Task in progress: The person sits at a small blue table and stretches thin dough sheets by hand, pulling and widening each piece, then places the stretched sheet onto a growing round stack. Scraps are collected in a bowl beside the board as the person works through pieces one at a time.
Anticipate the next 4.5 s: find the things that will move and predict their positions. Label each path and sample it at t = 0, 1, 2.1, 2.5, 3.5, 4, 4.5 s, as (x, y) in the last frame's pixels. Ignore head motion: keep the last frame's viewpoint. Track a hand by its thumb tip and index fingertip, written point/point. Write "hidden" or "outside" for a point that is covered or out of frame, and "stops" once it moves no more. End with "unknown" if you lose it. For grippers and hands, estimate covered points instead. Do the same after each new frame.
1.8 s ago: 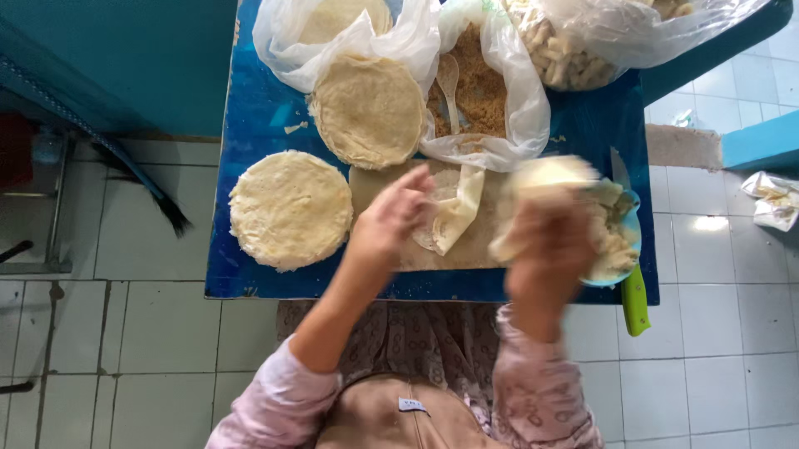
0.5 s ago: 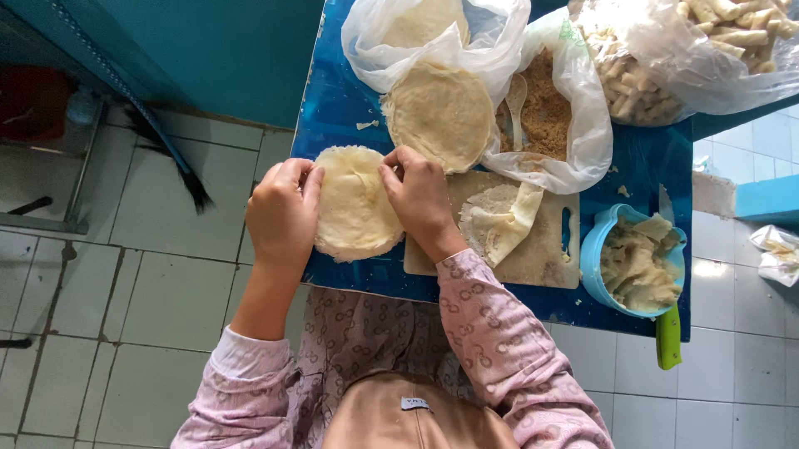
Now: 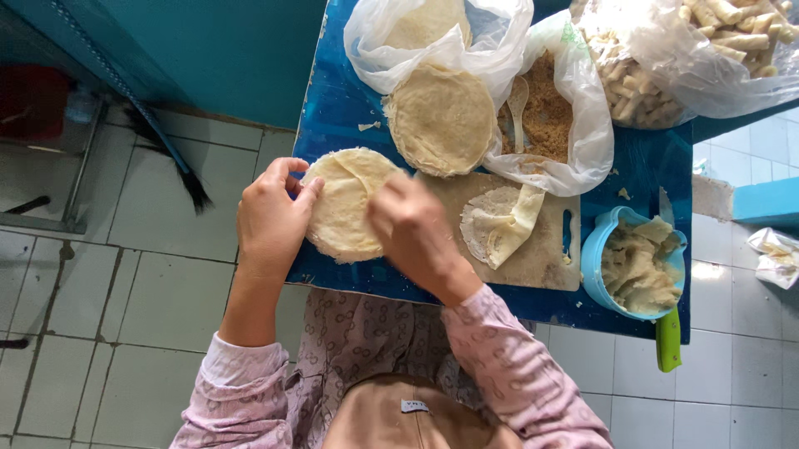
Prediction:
stack of round dough sheets: (441, 118) (441, 118) (441, 118) (441, 118) (435, 108) (491, 89) (445, 222)
thin dough sheet: (502, 223) (498, 213) (355, 197) (356, 200) (353, 207) stops
left hand: (318, 180)/(302, 166) (433, 232)/(437, 192) (330, 159)/(328, 149) (325, 155)/(323, 149) (393, 213)/(372, 159) (394, 212)/(371, 148) (393, 203)/(445, 201)
right hand: (367, 220)/(372, 213) (472, 243)/(478, 240) (386, 171)/(388, 173) (394, 178)/(396, 178) (404, 155)/(411, 132) (550, 86)/(539, 82) (470, 287)/(459, 259)

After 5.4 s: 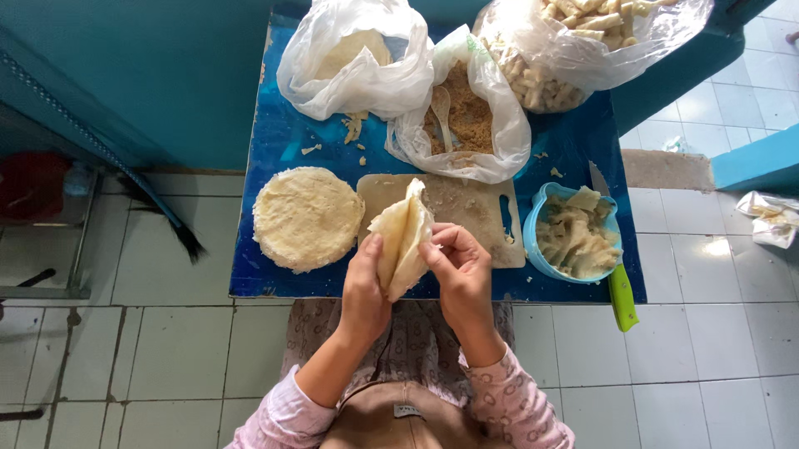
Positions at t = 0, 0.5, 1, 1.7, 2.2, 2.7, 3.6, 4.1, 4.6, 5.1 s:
stack of round dough sheets: (402, 239) (414, 233) (419, 236) (406, 206) (466, 195) (423, 210) (428, 221) (422, 232) (442, 232) (430, 248)
left hand: (376, 236)/(397, 216) (409, 245)/(409, 224) (373, 225)/(384, 219) (386, 182)/(415, 172) (402, 182)/(412, 175) (393, 218)/(421, 211) (415, 239)/(415, 212) (406, 226)/(408, 199) (411, 229)/(428, 218) (417, 231)/(422, 216)
right hand: (423, 247)/(426, 247) (422, 247)/(431, 238) (451, 238)/(468, 236) (403, 253)/(405, 228) (483, 225)/(484, 205) (416, 257)/(414, 234) (433, 236)/(438, 219) (438, 248)/(436, 233) (420, 251)/(437, 220) (457, 244)/(452, 235)

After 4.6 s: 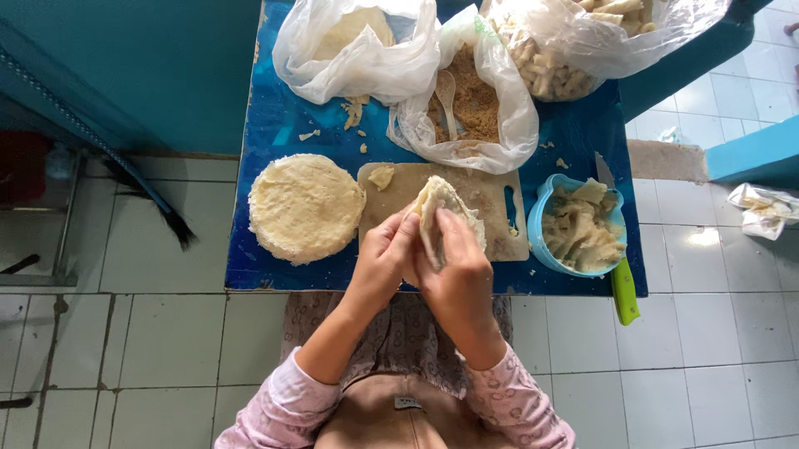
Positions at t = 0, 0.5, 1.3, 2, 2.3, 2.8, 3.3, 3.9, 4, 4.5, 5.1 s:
stack of round dough sheets: (443, 222) (430, 237) (358, 213) (433, 213) (396, 213) (412, 223) (409, 221) (404, 231) (403, 235) (396, 223) (393, 223)
left hand: (411, 218)/(428, 206) (417, 219)/(421, 204) (328, 202)/(334, 188) (441, 268)/(445, 232) (373, 233)/(390, 205) (382, 248)/(408, 215) (380, 236)/(393, 228) (405, 243)/(397, 219) (402, 243)/(398, 226) (386, 225)/(381, 208) (354, 237)/(374, 219)
right hand: (421, 241)/(438, 210) (458, 234)/(452, 224) (543, 206)/(544, 191) (461, 235)/(460, 210) (393, 271)/(403, 226) (411, 264)/(420, 250) (449, 241)/(455, 235) (423, 243)/(418, 225) (420, 249)/(415, 235) (413, 259)/(417, 242) (440, 204)/(441, 192)

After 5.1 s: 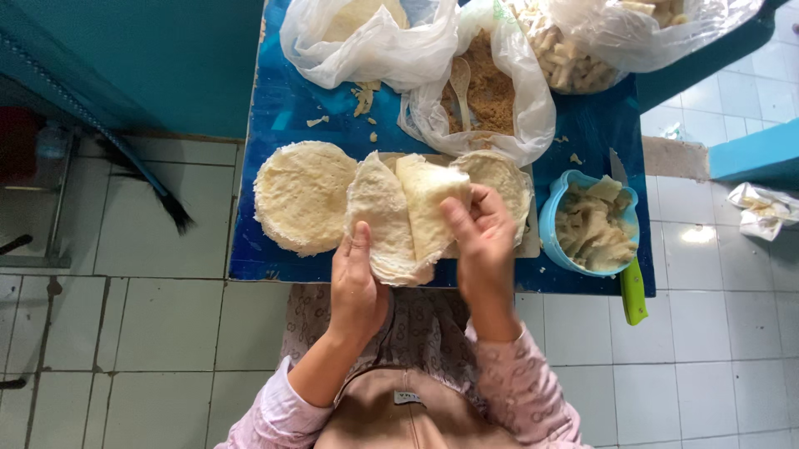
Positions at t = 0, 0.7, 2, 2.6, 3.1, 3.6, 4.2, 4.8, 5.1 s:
stack of round dough sheets: (399, 218) (356, 225) (484, 185) stops
thin dough sheet: hidden hidden hidden (433, 225) (445, 207) (571, 219) (364, 239) (319, 194) (310, 196)
thin bunch of dough sheets: hidden hidden (405, 222) (387, 228) (325, 200) (454, 184) (470, 181) stops
left hand: (357, 230)/(377, 211) (309, 199)/(337, 190) (388, 232)/(396, 221) (350, 215)/(360, 208) (264, 185)/(271, 181) (412, 143)/(417, 134) (349, 237)/(351, 224) (283, 165)/(278, 161) (266, 163)/(245, 137)
right hand: (448, 199)/(450, 187) (512, 183)/(519, 174) (431, 233)/(431, 221) (467, 206)/(458, 202) (501, 193)/(499, 190) (611, 201)/(609, 192) (386, 203)/(382, 195) (326, 138)/(326, 139) (369, 143)/(371, 141)

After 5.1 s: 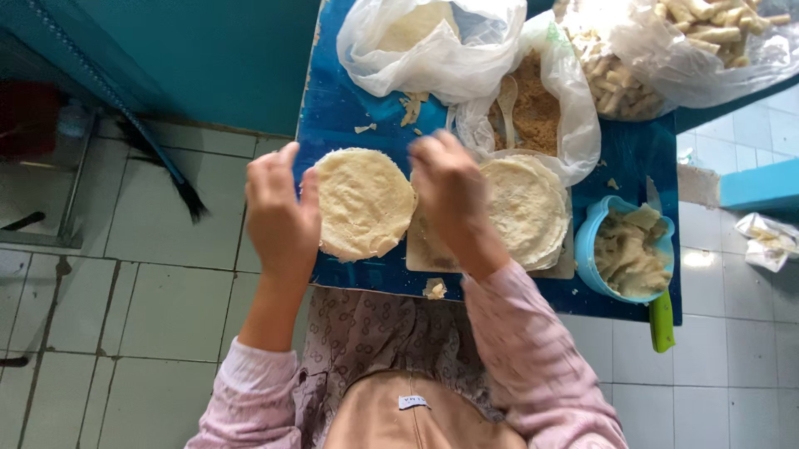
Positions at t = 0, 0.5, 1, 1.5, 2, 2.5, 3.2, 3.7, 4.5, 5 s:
thin dough sheet: hidden hidden (511, 214) (488, 224) (494, 234) (492, 229) (592, 217) (433, 282) (279, 275) (269, 259)
thin bunch of dough sheets: (516, 207) (513, 207) (511, 218) (488, 214) (473, 211) (462, 210) (457, 221) (459, 210) stops
left hand: (314, 171)/(298, 144) (438, 233)/(436, 225) (467, 244)/(463, 235) (453, 234)/(461, 222) (441, 231)/(447, 219) (442, 218)/(447, 201) (439, 210)/(427, 179) (428, 255)/(432, 240) (270, 238)/(267, 221) (257, 231)/(249, 217)
right hand: (415, 158)/(418, 155) (479, 251)/(485, 244) (500, 242)/(502, 239) (491, 222)/(500, 214) (492, 212)/(493, 208) (526, 207)/(526, 201) (650, 203)/(656, 197) (464, 230)/(462, 219) (383, 202)/(360, 190) (407, 239)/(391, 230)

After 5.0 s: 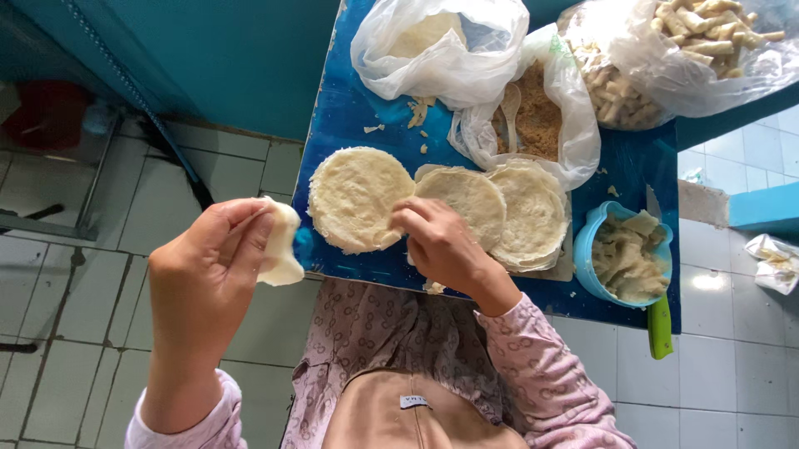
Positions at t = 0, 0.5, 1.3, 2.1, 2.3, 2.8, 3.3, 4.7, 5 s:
thin dough sheet: (280, 243) (371, 236) (365, 199) stops
thin bunch of dough sheets: (462, 208) (462, 208) (462, 208) (462, 208) (464, 212) (509, 227) (503, 229) (489, 240) (471, 238)
left hand: (270, 219)/(263, 206) (347, 204)/(349, 203) (338, 169)/(330, 146) (390, 210)/(368, 165) (389, 209)/(367, 165) (477, 263)/(471, 216) (463, 268)/(465, 241) (426, 239)/(437, 232) (428, 230)/(444, 222)
right hand: (411, 238)/(396, 229) (405, 225)/(394, 221) (391, 174)/(398, 159) (411, 248)/(423, 238) (427, 227)/(432, 226) (516, 222)/(513, 220) (473, 257)/(472, 258) (490, 251)/(492, 253) (482, 256)/(483, 257)

